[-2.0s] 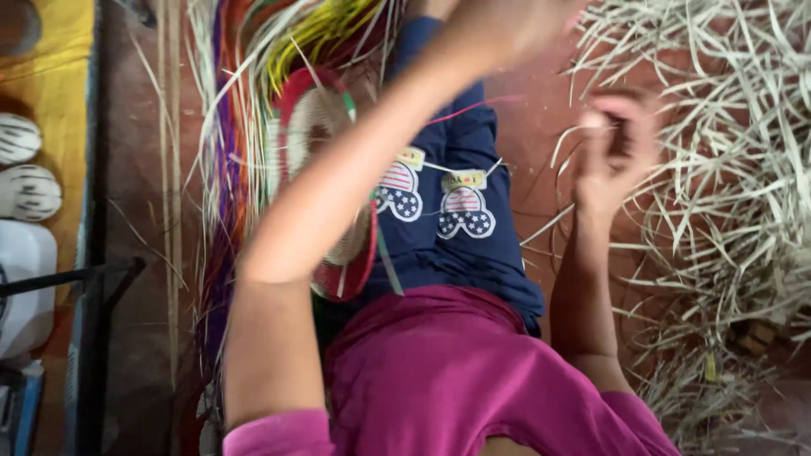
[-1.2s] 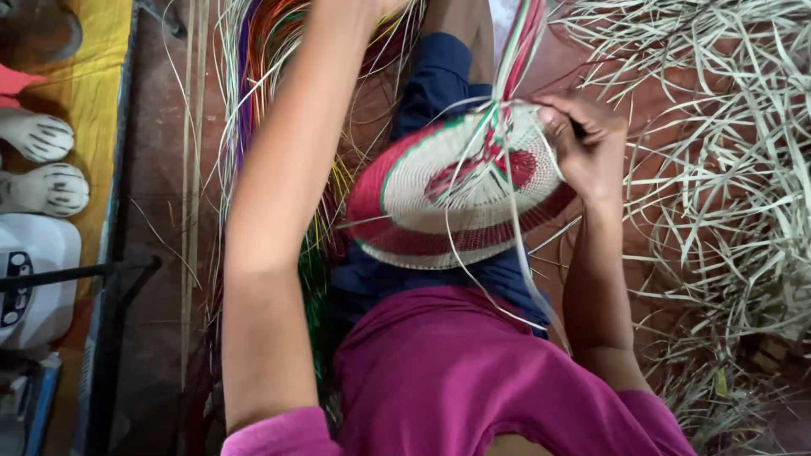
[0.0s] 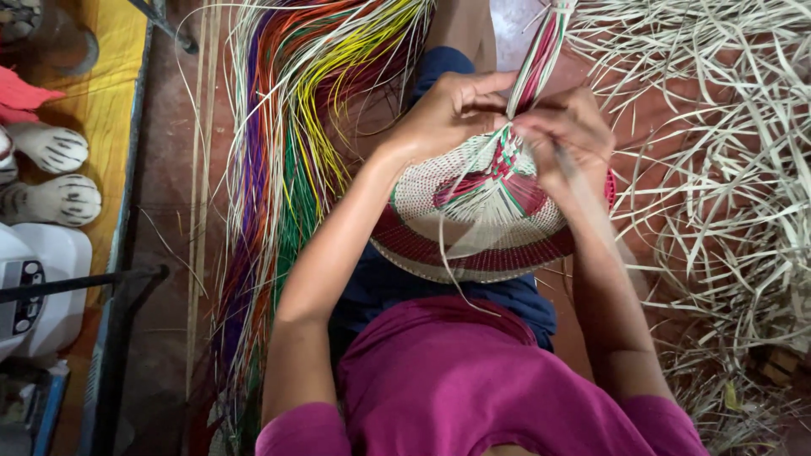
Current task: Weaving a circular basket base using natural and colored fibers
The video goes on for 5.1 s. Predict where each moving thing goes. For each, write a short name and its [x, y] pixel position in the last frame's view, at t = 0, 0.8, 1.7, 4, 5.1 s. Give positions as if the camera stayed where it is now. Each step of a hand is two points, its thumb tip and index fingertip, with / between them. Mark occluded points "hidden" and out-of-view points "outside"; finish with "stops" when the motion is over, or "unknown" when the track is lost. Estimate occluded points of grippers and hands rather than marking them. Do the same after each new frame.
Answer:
round red and cream woven piece with fiber stem: [488, 203] [487, 204] [495, 204] [546, 197] [503, 202]
left hand: [503, 129]/[521, 77] [512, 134]/[515, 80] [515, 138]/[539, 89] [576, 102]/[591, 20] [494, 100]/[491, 57]
right hand: [526, 118]/[521, 124] [539, 123]/[535, 122] [572, 141]/[581, 120] [784, 260]/[757, 244] [535, 144]/[522, 159]

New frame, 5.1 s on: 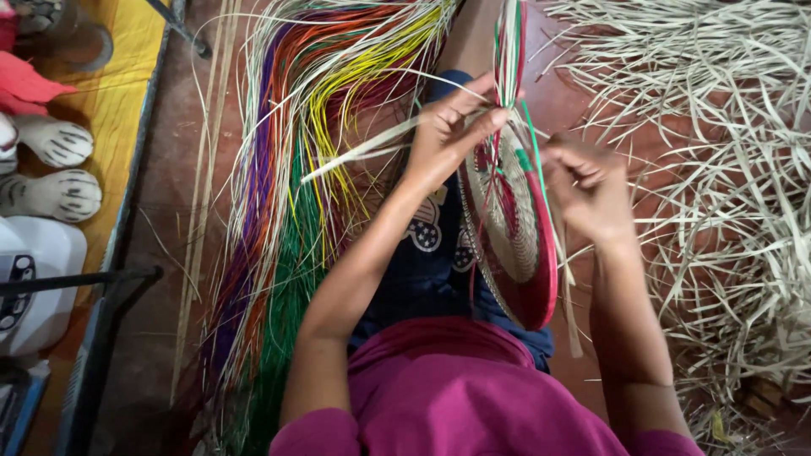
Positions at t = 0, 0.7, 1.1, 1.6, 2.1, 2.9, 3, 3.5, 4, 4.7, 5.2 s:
round red and cream woven piece with fiber stem: [509, 218] [420, 224] [418, 230] [430, 216] [440, 219] [469, 222] stops
left hand: [507, 119]/[505, 79] [411, 149]/[415, 133] [437, 170]/[439, 147] [422, 158]/[447, 141] [438, 154]/[461, 129] [473, 149]/[482, 139] [472, 150]/[480, 140] [476, 152]/[484, 141] [476, 152]/[482, 137] [479, 156]/[493, 133] [480, 157]/[493, 122]
right hand: [543, 164]/[530, 178] [429, 172]/[436, 166] [439, 159]/[439, 159] [418, 227]/[415, 221] [511, 166]/[508, 146] [463, 119]/[469, 121] [460, 120]/[471, 121] [468, 121]/[471, 121] [462, 129]/[476, 130] [461, 159]/[477, 156] [492, 135]/[498, 134]

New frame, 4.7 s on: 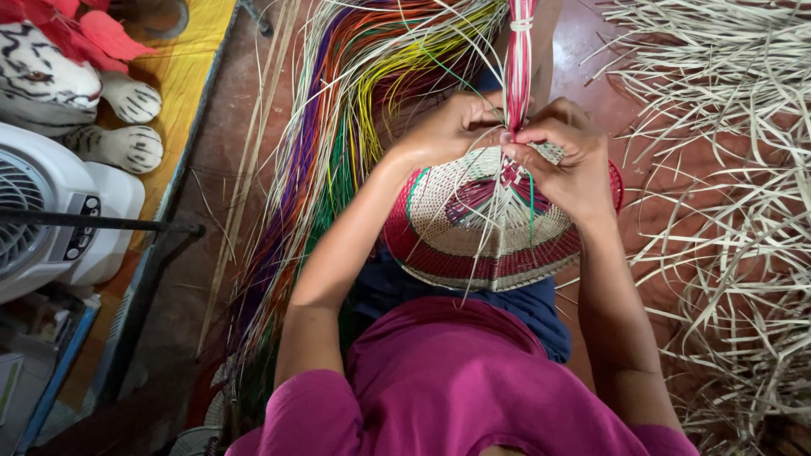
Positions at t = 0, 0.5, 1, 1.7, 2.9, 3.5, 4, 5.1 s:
left hand: [521, 143]/[538, 123] [522, 146]/[539, 113] [532, 143]/[526, 150] [495, 146]/[506, 147] [532, 140]/[523, 133] [545, 152]/[550, 144] [546, 152]/[543, 145] [551, 152]/[574, 128]
right hand: [503, 146]/[519, 144] [537, 124]/[543, 124] [539, 116]/[527, 129] [519, 166]/[521, 182] [545, 129]/[525, 142] [610, 125]/[606, 143] [548, 151]/[553, 134] [567, 143]/[576, 148]

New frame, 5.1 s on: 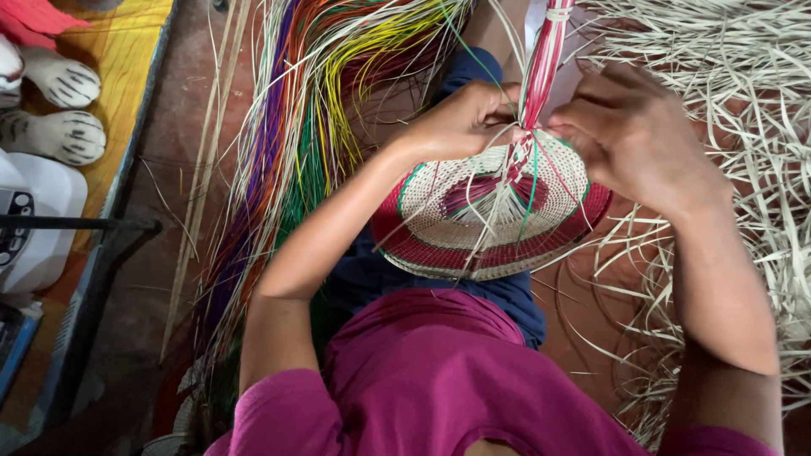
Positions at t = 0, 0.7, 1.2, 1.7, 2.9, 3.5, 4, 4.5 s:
round red and cream woven piece with fiber stem: [492, 203] [489, 203] [489, 203] [493, 202] [502, 208] stops
left hand: [531, 140]/[553, 115] [530, 136]/[551, 119] [531, 133]/[542, 105] [528, 139]/[540, 124] [538, 146]/[541, 140] [541, 148]/[542, 134] [544, 145]/[553, 118] [538, 140]/[560, 123]
right hand: [547, 131]/[556, 136] [548, 123]/[551, 135] [544, 121]/[561, 141] [624, 100]/[641, 88] [566, 134]/[566, 143] [578, 157]/[566, 152] [546, 92]/[534, 100] unknown

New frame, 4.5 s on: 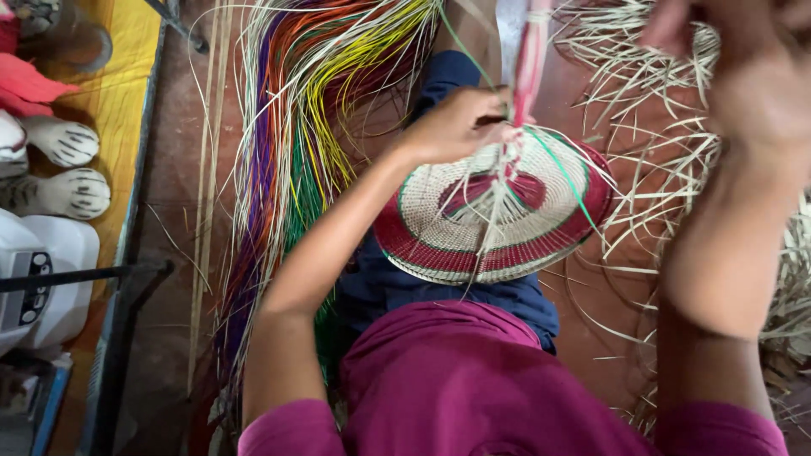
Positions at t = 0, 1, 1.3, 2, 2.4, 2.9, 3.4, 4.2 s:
round red and cream woven piece with fiber stem: [494, 203] [477, 203] stops
left hand: [516, 133]/[535, 112] [497, 133]/[513, 119] [491, 130]/[498, 127] [504, 129]/[506, 102] [508, 131]/[520, 120] [499, 133]/[500, 128] [500, 132]/[506, 129] [504, 129]/[512, 100]

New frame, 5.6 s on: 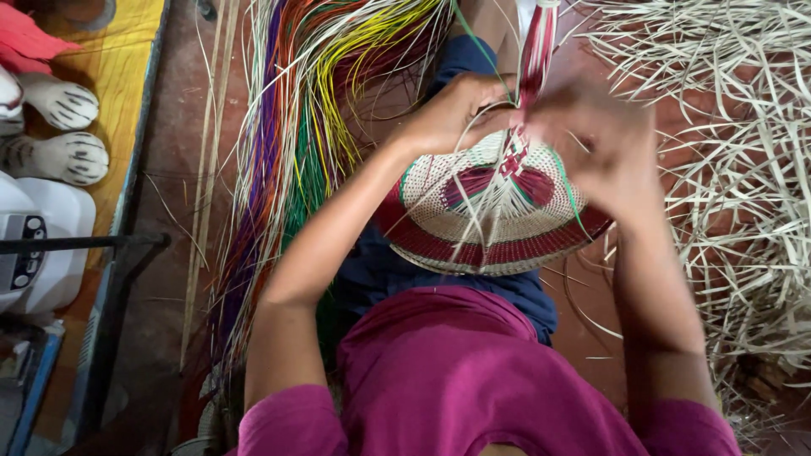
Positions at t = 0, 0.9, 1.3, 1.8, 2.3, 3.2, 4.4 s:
round red and cream woven piece with fiber stem: [494, 198] [497, 197] [507, 201] [519, 207] [523, 210] [513, 216] [514, 220]
left hand: [520, 122]/[526, 110] [519, 133]/[529, 100] [552, 140]/[579, 96] [552, 139]/[564, 105] [545, 116]/[568, 106] [533, 117]/[539, 66] [533, 125]/[553, 93]
right hand: [541, 122]/[532, 135] [519, 188]/[503, 193] [563, 144]/[573, 129] [599, 134]/[585, 124] [568, 161]/[560, 151] [546, 136]/[543, 116] [528, 152]/[514, 168]

